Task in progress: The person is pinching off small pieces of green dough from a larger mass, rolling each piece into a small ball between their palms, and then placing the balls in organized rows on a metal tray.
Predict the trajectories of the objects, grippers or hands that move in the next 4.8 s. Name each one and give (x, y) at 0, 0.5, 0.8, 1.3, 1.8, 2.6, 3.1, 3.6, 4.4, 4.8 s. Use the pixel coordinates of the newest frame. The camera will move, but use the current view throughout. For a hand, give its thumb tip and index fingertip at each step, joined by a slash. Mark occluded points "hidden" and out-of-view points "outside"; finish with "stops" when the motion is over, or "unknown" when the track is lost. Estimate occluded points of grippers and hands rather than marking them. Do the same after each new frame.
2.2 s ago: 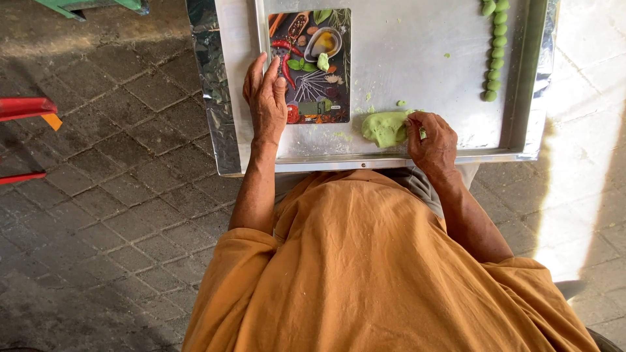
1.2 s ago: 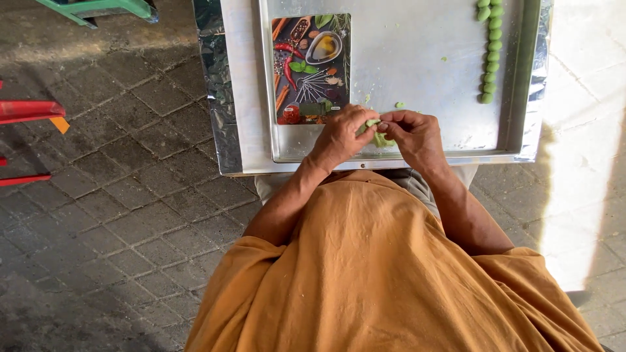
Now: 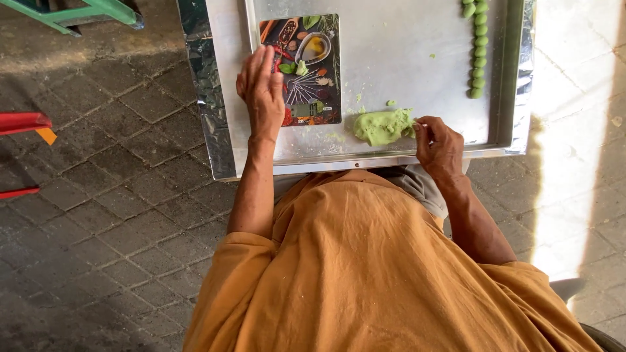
small green dough ball: (301, 67) (301, 67) (301, 67) (301, 67) (327, 80) (384, 136) (385, 149) (385, 156) (387, 149) (380, 135)
left hand: (277, 75)/(270, 49) (258, 84)/(255, 58) (260, 84)/(259, 59) (265, 82)/(265, 59) (329, 80)/(328, 77) (381, 141)/(387, 122) (378, 148)/(381, 140) (380, 151)/(375, 139) (384, 152)/(391, 145) (374, 130)/(376, 132)
right hand: (416, 125)/(418, 124) (414, 124)/(415, 123) (412, 123)/(413, 124) (412, 123)/(413, 123) (402, 122)/(400, 115) (392, 128)/(382, 139) (382, 149)/(387, 142) (381, 162)/(387, 151) (390, 148)/(395, 128) (381, 141)/(385, 131)

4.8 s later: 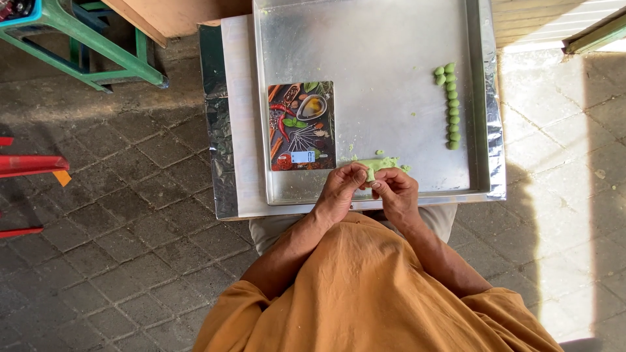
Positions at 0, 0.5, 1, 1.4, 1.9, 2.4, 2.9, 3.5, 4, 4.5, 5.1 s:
left hand: (364, 172)/(366, 174) (371, 177)/(375, 172) (372, 175)/(370, 174) (373, 180)/(375, 180) (365, 170)/(370, 174) (376, 173)/(373, 166) (375, 185)/(376, 183) (370, 176)/(371, 167) (377, 184)/(374, 174) (373, 182)/(373, 178) (378, 189)/(378, 171)
right hand: (371, 182)/(374, 174) (373, 180)/(375, 178) (378, 176)/(376, 175) (376, 187)/(386, 174) (371, 181)/(374, 172) (391, 172)/(385, 165) (381, 185)/(375, 178) (372, 176)/(376, 167) (384, 177)/(384, 174) (378, 182)/(379, 170) (381, 176)/(381, 172)

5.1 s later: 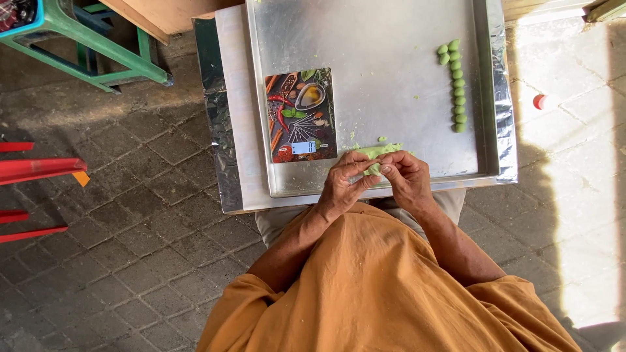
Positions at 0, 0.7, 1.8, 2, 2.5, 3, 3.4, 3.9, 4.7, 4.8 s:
small green dough ball: (375, 169) (373, 161) (376, 167) (374, 163) (319, 147) (317, 124) (335, 147) (330, 159) hidden hidden
left hand: (378, 177)/(378, 158) (369, 165)/(369, 161) (377, 174)/(376, 162) (375, 169)/(372, 161) (315, 147)/(321, 139) (312, 126)/(319, 119) (335, 154)/(337, 139) (333, 160)/(338, 153) (350, 160)/(365, 134) (322, 146)/(350, 119)
right hand: (382, 163)/(382, 159) (381, 157)/(378, 155) (381, 166)/(383, 163) (379, 168)/(378, 160) (564, 59)/(596, 30) outside (590, 232)/(567, 222) (509, 180)/(500, 191) (364, 159)/(368, 122) (355, 157)/(356, 119)

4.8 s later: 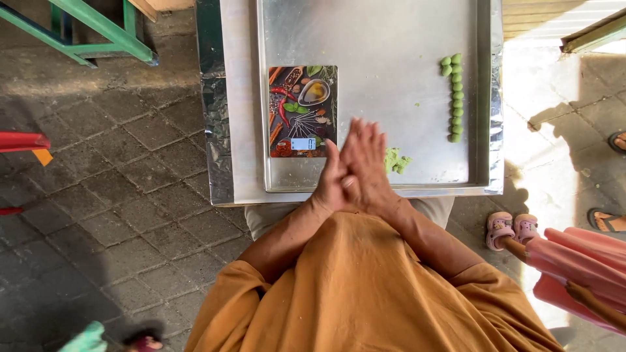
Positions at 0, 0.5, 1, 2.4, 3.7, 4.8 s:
left hand: (332, 141)/(360, 116) (315, 134)/(346, 100) (342, 182)/(353, 118) (343, 177)/(347, 126) (334, 169)/(350, 122) (349, 151)/(372, 124)
right hand: (362, 155)/(369, 116) (353, 171)/(359, 127) (366, 173)/(373, 119) (356, 167)/(365, 118) (356, 179)/(362, 127) (360, 177)/(372, 121)

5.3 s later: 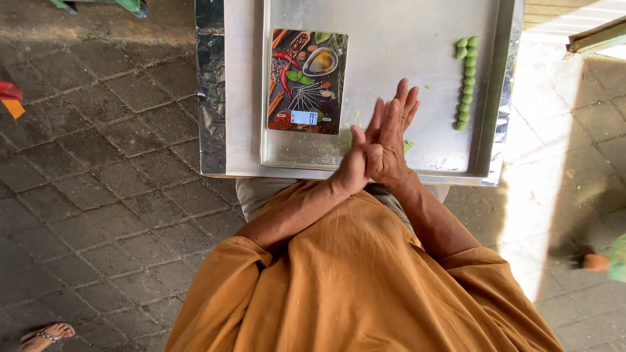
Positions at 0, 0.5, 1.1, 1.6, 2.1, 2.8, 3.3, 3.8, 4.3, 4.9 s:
small green dough ball: hidden hidden hidden hidden (348, 147) (379, 141) (472, 76) (461, 63) stops
left hand: (351, 124)/(381, 99) (340, 117)/(377, 81) (344, 133)/(375, 89) (347, 153)/(370, 98) (316, 106)/(361, 93) (313, 110)/(356, 93) (222, 115)/(229, 88) (230, 112)/(234, 92) (232, 113)/(238, 94) (233, 113)/(241, 94)
right hand: (372, 155)/(392, 101) (369, 151)/(389, 100) (358, 187)/(373, 129) (359, 173)/(371, 118) (358, 152)/(362, 127) (374, 140)/(377, 130) (468, 84)/(475, 72) (469, 66)/(465, 63) (462, 70)/(466, 64) (478, 73)/(465, 64)

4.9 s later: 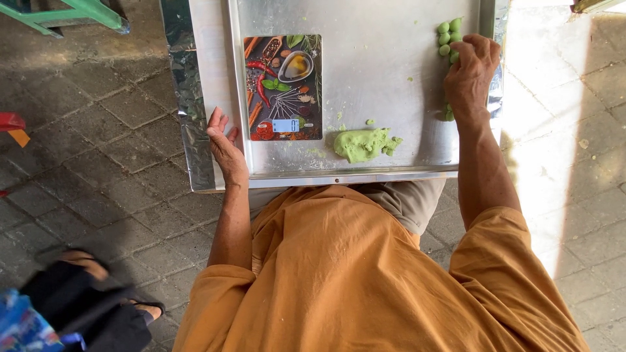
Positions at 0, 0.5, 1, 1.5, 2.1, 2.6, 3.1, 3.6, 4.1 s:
small green dough piece: hidden hidden hidden hidden (400, 124) (335, 92) (284, 79) stops
left hand: (210, 133)/(218, 110) (216, 127)/(222, 108) (220, 126)/(228, 107) (220, 125)/(228, 106) (220, 124)/(228, 105) (225, 122)/(232, 103) stops
right hand: (463, 58)/(449, 50) (388, 131)/(383, 127) (371, 154)/(368, 149) (384, 141)/(382, 135) (409, 116)/(402, 112) (336, 93)/(334, 86) (357, 103)/(355, 94) (382, 123)/(379, 119) (383, 121)/(379, 118)

